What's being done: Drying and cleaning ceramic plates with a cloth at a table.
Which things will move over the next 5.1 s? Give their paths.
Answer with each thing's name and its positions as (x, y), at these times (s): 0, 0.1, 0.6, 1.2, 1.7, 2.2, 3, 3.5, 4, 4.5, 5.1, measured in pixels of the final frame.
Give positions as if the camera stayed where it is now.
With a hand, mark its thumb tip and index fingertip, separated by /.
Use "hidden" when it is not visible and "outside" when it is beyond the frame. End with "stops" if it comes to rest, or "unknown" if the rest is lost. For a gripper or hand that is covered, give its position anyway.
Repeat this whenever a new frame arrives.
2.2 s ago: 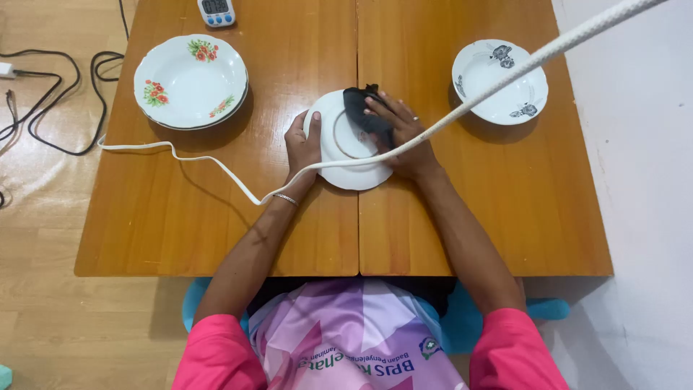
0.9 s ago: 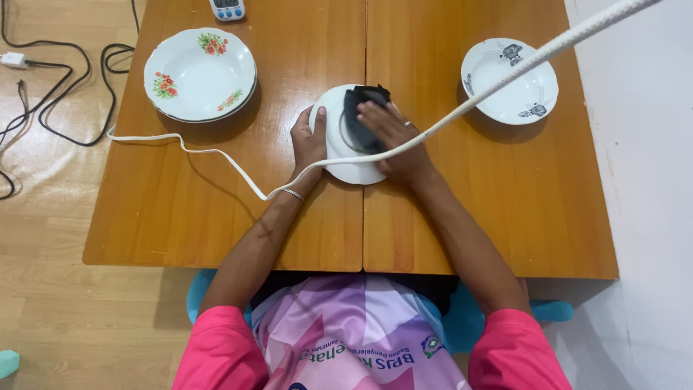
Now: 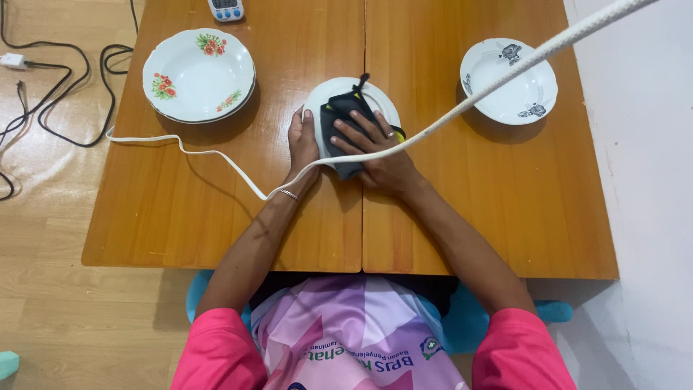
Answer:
white plate with purple flowers: (351, 124) (349, 113) (347, 103) (349, 97) (341, 92) (345, 94) (335, 88) (341, 93) (344, 96) (351, 93) (350, 97)
dark gray and yellow cloth: (351, 130) (359, 112) (367, 106) (384, 95) (379, 96) (368, 106) (377, 99) (370, 107) (367, 110) (366, 115) (383, 105)
left hand: (307, 111)/(315, 104) (312, 112)/(311, 102) (327, 116)/(323, 97) (329, 113)/(325, 108) (328, 114)/(331, 103) (334, 118)/(323, 104) (322, 111)/(333, 108) (332, 117)/(328, 103) (339, 123)/(338, 120) (340, 123)/(341, 118) (325, 110)/(327, 122)
right hand: (353, 159)/(337, 133) (353, 149)/(348, 110) (374, 139)/(365, 96) (385, 126)/(386, 85) (378, 128)/(379, 87) (359, 138)/(358, 99) (376, 126)/(378, 101) (359, 139)/(365, 115) (358, 147)/(358, 119) (356, 151)/(358, 130) (373, 133)/(382, 109)

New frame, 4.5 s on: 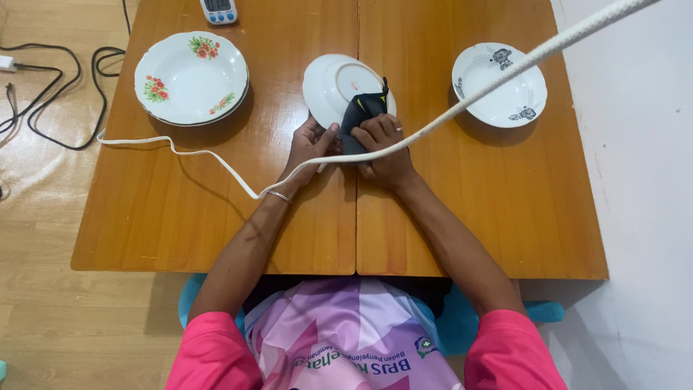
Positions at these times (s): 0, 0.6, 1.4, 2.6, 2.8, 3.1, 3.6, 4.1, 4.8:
white plate with purple flowers: (349, 96) (348, 101) (354, 109) (353, 108) (355, 106) (354, 112) (351, 102) stops
dark gray and yellow cloth: (364, 119) (380, 109) (367, 118) (388, 103) (368, 114) (395, 101) (387, 100) (382, 102) (368, 110)
left hand: (337, 126)/(339, 122) (323, 113)/(324, 125) (321, 116)/(322, 106) (334, 126)/(329, 116) (335, 128)/(334, 117) (326, 132)/(326, 111) (343, 139)/(332, 111) (329, 132)/(326, 115) (331, 122)/(326, 112)
right hand: (353, 155)/(356, 133) (371, 136)/(379, 113) (356, 149)/(347, 114) (376, 117)/(388, 85) (351, 146)/(346, 111) (383, 116)/(396, 86) (372, 119)/(386, 86) (369, 126)/(380, 88) (348, 143)/(350, 103)

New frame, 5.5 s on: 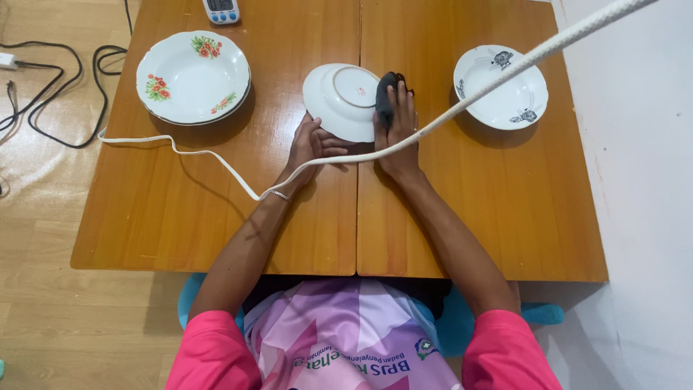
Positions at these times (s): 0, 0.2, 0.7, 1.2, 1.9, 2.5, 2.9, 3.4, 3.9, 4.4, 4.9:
white plate with purple flowers: (348, 103) (350, 103) (351, 102) (350, 103) (351, 102) (349, 101) (344, 106) (342, 71) (525, 100) (547, 83) (534, 84)
dark gray and yellow cloth: (388, 100) (368, 111) (365, 113) (362, 114) (361, 113) (370, 106) (391, 104) (383, 139) (402, 140) stops
left hand: (318, 118)/(325, 102) (319, 120)/(327, 108) (317, 117)/(327, 108) (327, 123)/(330, 109) (328, 123)/(329, 109) (329, 123)/(329, 109) (329, 121)/(322, 106) (310, 115)/(300, 84) (434, 107)/(449, 105) (482, 73)/(493, 70) (470, 75)/(480, 73)
right hand: (375, 116)/(393, 86) (353, 143)/(352, 103) (341, 150)/(346, 108) (343, 146)/(342, 110) (348, 145)/(341, 113) (364, 136)/(353, 99) (388, 115)/(392, 98) (410, 124)/(389, 93) (546, 101)/(527, 87) (563, 96)/(570, 90) (553, 98)/(563, 91)

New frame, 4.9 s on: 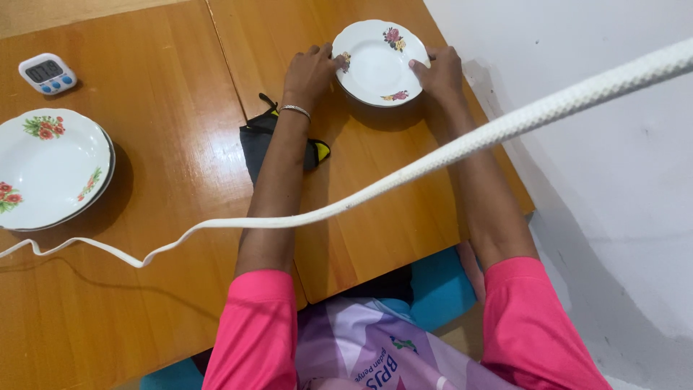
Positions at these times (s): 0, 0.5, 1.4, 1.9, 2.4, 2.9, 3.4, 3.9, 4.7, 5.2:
white plate with purple flowers: (380, 63) (379, 58) (370, 91) stops
dark gray and yellow cloth: (277, 147) (277, 147) (277, 147) (277, 147) (277, 147) (253, 197) (311, 147) (227, 187) (244, 183) (245, 188)
white plate with orange flowers: (45, 168) (45, 168) (93, 175) (98, 170) (161, 119) (198, 94) (250, 166) (260, 179) (255, 187) (255, 187)
left hand: (330, 66)/(339, 61) (328, 68)/(339, 47) (22, 223)/outside (27, 230)/outside (86, 127)/(46, 125) (133, 112)/(123, 104) (190, 171)/(192, 156) (195, 182)/(193, 174) (278, 195)/(264, 168) (273, 198)/(266, 169)
right hand: (412, 64)/(419, 55) (411, 59)/(420, 46) (88, 177)/(103, 147) (111, 173)/(117, 148) (188, 134)/(195, 120) (258, 226)/(244, 198) (333, 127)/(325, 119) (252, 212)/(232, 181) (486, 249)/(485, 242) (490, 255)/(491, 246)

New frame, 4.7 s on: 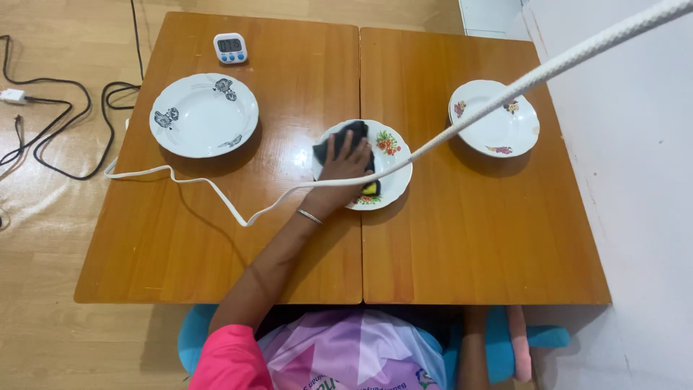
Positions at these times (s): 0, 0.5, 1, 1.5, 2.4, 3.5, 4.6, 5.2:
dark gray and yellow cloth: (346, 154) (349, 157) (356, 159) (355, 180) (333, 169) (337, 177) (332, 172) (325, 149)
left hand: (370, 173)/(368, 147) (368, 173)/(371, 148) (373, 175)/(358, 144) (371, 192)/(369, 164) (361, 181)/(366, 153) (359, 187)/(369, 165) (368, 179)/(372, 154) (351, 156)/(337, 134)
right hand: (537, 291)/(537, 287) (540, 298)/(543, 292) (530, 306)/(534, 299) (504, 275)/(507, 266) (499, 294)/(492, 295) (479, 299)/(485, 279) (483, 295)/(487, 279) (484, 295)/(484, 279)

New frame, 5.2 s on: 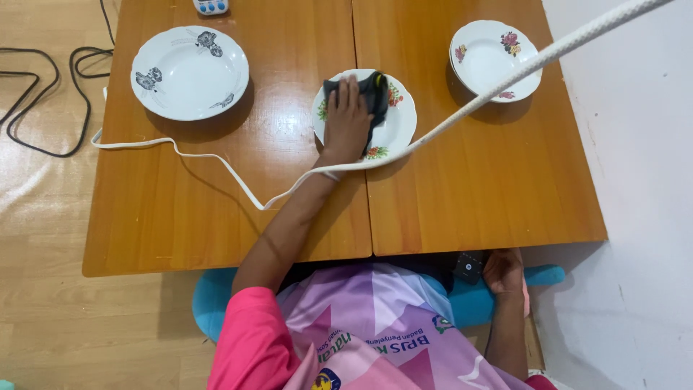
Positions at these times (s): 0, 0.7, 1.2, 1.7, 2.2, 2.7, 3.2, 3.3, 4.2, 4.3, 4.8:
dark gray and yellow cloth: (357, 105) (358, 118) (365, 117) (378, 123) (381, 129) (381, 123) (370, 116) (370, 114) (363, 117) stops
left hand: (372, 115)/(358, 92) (368, 140)/(368, 117) (371, 136)/(371, 119) (376, 142)/(378, 128) (379, 148)/(381, 133) (381, 144)/(386, 125) (369, 134)/(365, 112) (370, 135)/(361, 108) (376, 140)/(381, 124) (371, 137)/(373, 121) (367, 133)/(376, 122)

